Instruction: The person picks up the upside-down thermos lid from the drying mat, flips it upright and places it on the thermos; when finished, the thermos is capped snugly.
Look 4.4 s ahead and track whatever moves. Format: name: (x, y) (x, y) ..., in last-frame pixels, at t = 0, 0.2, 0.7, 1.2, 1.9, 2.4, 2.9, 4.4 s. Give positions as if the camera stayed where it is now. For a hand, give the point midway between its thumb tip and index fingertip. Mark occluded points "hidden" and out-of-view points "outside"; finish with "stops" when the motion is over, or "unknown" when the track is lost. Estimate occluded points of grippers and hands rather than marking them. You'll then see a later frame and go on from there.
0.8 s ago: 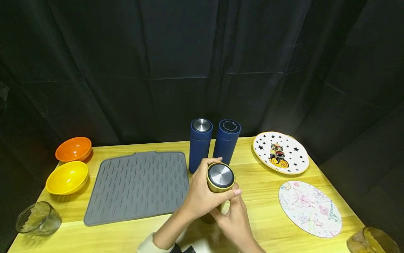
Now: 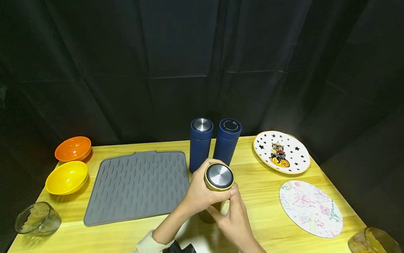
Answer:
left hand: (236, 176) (235, 179) (232, 175) (234, 172) (235, 172) (234, 171) (236, 174) (229, 168)

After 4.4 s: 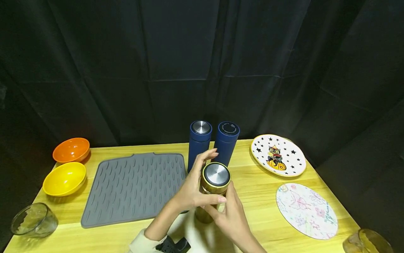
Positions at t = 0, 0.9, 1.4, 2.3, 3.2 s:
left hand: (227, 170) (225, 172) (227, 174) (228, 178) (224, 173)

